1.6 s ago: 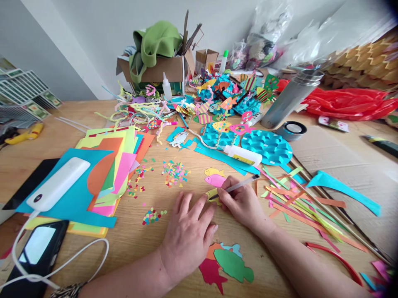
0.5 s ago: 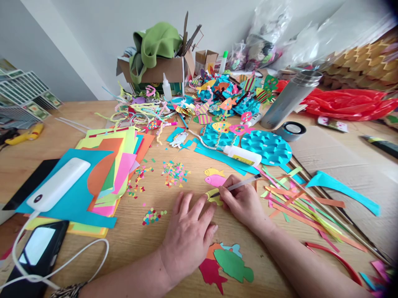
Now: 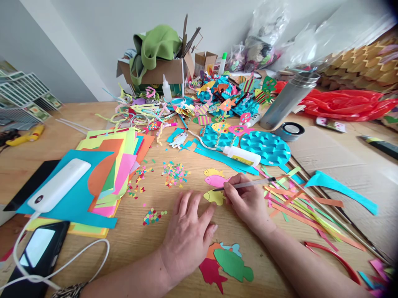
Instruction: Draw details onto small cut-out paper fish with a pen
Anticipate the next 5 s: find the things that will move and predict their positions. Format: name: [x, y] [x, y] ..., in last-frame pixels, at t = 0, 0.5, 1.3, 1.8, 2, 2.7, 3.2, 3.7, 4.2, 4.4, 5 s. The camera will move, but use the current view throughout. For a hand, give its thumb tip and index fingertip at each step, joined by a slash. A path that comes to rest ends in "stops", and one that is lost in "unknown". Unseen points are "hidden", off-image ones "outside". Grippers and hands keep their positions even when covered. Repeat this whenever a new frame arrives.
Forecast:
translucent pen with black tip: [244, 185] [236, 187] [248, 184] [239, 195] [237, 196] stops
left hand: [214, 223]/[217, 206] [217, 224]/[217, 204] [220, 228]/[218, 205] [217, 226]/[218, 203] [216, 225]/[217, 202] [215, 225]/[218, 203] stops
right hand: [223, 183]/[228, 191] [214, 186]/[222, 193] [224, 179]/[229, 184] [219, 191]/[225, 198] [218, 190]/[225, 200] [217, 194]/[221, 203] stops

